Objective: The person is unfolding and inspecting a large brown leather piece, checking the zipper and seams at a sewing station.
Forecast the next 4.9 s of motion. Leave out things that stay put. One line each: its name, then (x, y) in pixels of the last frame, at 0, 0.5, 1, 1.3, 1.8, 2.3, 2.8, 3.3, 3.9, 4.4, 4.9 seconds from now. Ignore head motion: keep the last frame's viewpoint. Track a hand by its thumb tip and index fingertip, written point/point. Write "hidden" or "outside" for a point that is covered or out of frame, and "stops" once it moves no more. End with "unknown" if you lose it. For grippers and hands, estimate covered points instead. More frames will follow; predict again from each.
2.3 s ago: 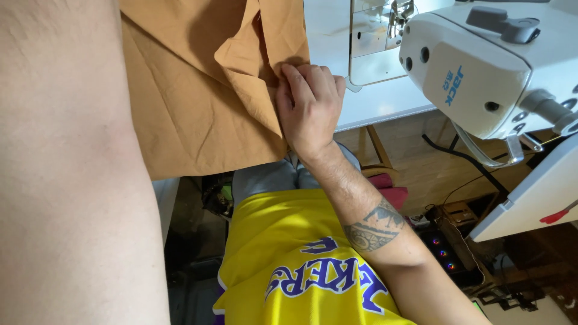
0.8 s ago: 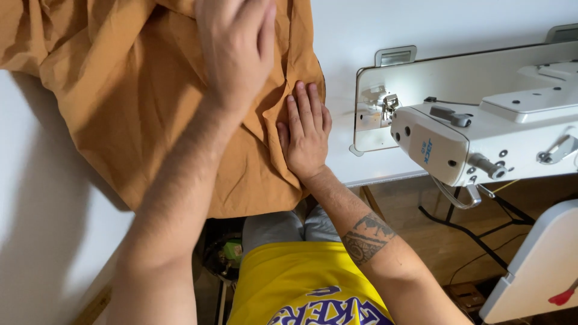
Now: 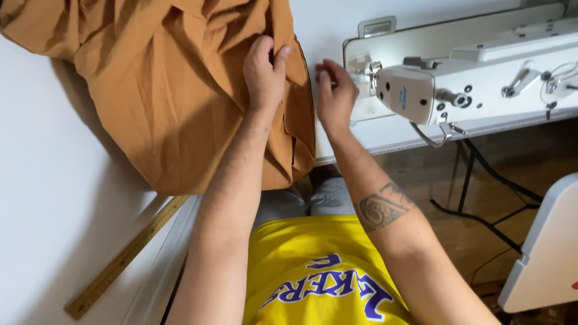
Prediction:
large brown zippered garment: (185, 72) (198, 75) (196, 71) (194, 67) (194, 71) (194, 71) (201, 76) (203, 78) (201, 85) stops
left hand: (287, 47)/(273, 58) (287, 52)/(274, 57) (269, 26)/(260, 48) (270, 28)/(257, 48) (273, 31)/(261, 48) (272, 31)/(256, 48) (301, 57)/(277, 35) (289, 71)/(272, 44) unknown
right hand: (325, 74)/(319, 64) (304, 40)/(300, 47) (308, 41)/(304, 48) (306, 30)/(304, 35) (301, 16)/(301, 14) (329, 89)/(327, 82) (317, 103)/(318, 99) (318, 103)/(319, 100) (314, 147)/(314, 149) (315, 151)/(309, 150) (306, 142)/(310, 147)

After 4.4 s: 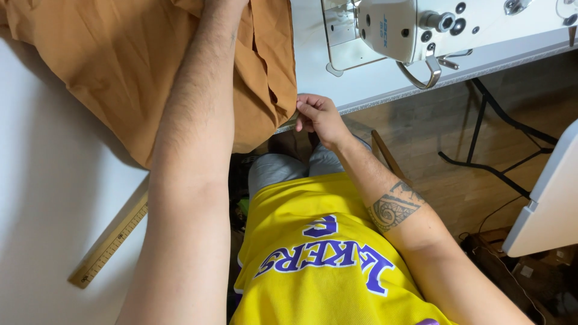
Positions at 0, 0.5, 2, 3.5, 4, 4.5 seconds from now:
large brown zippered garment: (154, 41) (153, 42) (172, 51) (169, 53) (169, 53) (163, 48)
right hand: (296, 105)/(290, 105) (286, 97)/(291, 101) (297, 104)/(301, 100) (292, 8)/(291, 1) (289, 7)/outside (288, 14)/(291, 11)

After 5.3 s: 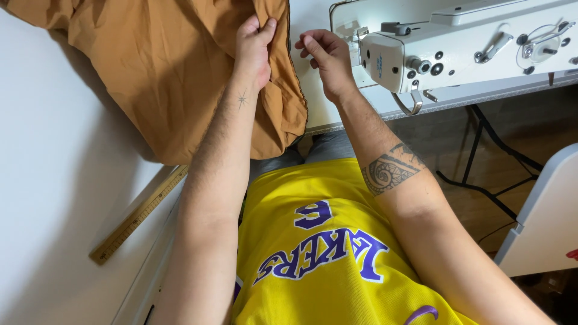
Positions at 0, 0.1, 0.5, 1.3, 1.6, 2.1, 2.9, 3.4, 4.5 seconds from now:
large brown zippered garment: (185, 50) (184, 49) (178, 49) (180, 50) (178, 49) (192, 52) (188, 51) (193, 54) (195, 56)
left hand: (275, 20)/(278, 12) (273, 23)/(277, 15) (265, 25)/(269, 24) (264, 23)/(261, 10) (274, 33)/(272, 18) (276, 66)/(283, 49) (271, 55)/(271, 35) (274, 53)/(271, 43) (297, 50)/(294, 37)
right hand: (305, 38)/(302, 39) (300, 37)/(298, 36) (280, 47)/(280, 37) (288, 47)/(288, 39) (292, 39)/(293, 31) (311, 36)/(307, 34) (283, 62)/(279, 48) (306, 105)/(301, 98) (309, 77)/(316, 71)

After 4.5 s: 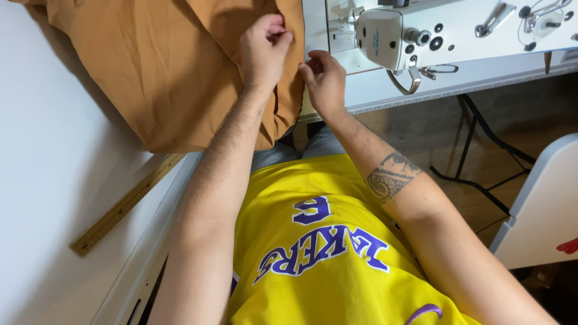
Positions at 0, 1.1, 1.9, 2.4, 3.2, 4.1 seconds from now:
left hand: (291, 34)/(287, 20) (257, 26)/(250, 11) (285, 27)/(283, 20) (282, 27)/(277, 21) (249, 29)/(238, 17) (291, 44)/(293, 27)
right hand: (303, 63)/(310, 57) (322, 47)/(313, 52) (295, 41)/(295, 32) (293, 38)/(291, 32) (306, 40)/(302, 34) (306, 36)/(300, 34)

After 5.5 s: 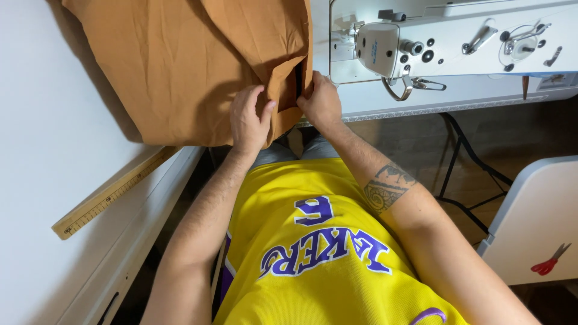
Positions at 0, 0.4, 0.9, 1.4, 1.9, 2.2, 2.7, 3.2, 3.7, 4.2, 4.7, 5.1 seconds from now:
large brown zippered garment: (199, 36) (198, 42) (199, 44) (197, 49) (195, 51) (197, 53) (195, 53) (189, 45) (181, 43) (173, 46) (172, 51) (187, 42)
left hand: (273, 100)/(261, 83) (260, 87)/(251, 67) (289, 92)/(266, 83) (248, 93)/(246, 76) (247, 88)/(253, 79) (253, 92)/(261, 88) (259, 85)/(266, 81) (248, 69)/(253, 69) (249, 73)/(252, 75) (243, 52)/(246, 54) (238, 41)/(246, 38) (230, 121)/(224, 125)
right hand: (304, 99)/(310, 77) (307, 117)/(313, 86) (290, 115)/(305, 104) (285, 133)/(280, 115) (293, 147)/(283, 144) (279, 138)/(278, 115) (258, 117)/(264, 106) (258, 120)/(259, 121) (250, 119)/(258, 122) (238, 129)/(248, 109) (256, 119)/(263, 126) (267, 120)/(270, 123)

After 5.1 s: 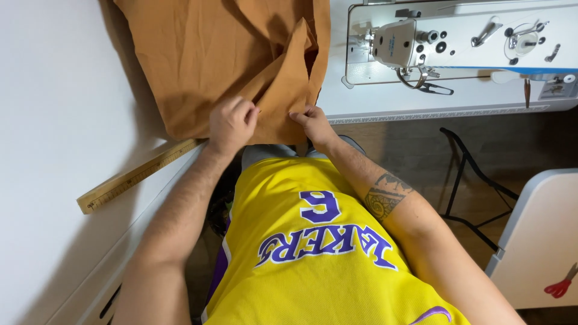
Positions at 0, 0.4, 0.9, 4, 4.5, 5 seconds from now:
large brown zippered garment: (226, 34) (225, 43) (223, 35) (241, 20) (229, 11) (225, 13)
left hand: (257, 107)/(252, 111) (265, 120)/(259, 115) (229, 145)/(224, 130) unknown
right hand: (289, 113)/(291, 117) (286, 114)/(285, 112) (286, 117)/(284, 118) (313, 129)/(315, 138) (308, 130)/(310, 141) (320, 71)/(326, 64)

